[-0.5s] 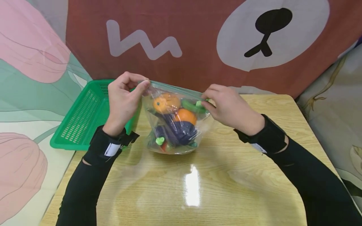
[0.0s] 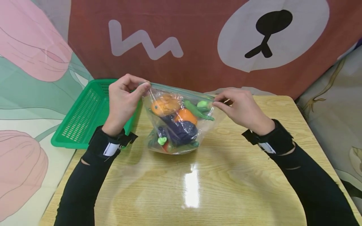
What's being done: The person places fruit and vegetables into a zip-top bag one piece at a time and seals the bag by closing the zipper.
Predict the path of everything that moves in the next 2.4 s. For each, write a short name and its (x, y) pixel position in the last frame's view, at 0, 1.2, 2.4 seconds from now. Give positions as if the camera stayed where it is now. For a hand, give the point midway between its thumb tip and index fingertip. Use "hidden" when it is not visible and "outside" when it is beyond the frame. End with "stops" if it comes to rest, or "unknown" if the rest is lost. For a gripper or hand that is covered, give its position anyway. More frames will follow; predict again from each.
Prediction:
clear zip-top bag of fruit and vegetables: (176, 119) (170, 120) (193, 128)
left hand: (150, 83) (154, 76) (173, 118)
right hand: (216, 105) (188, 104) (226, 121)

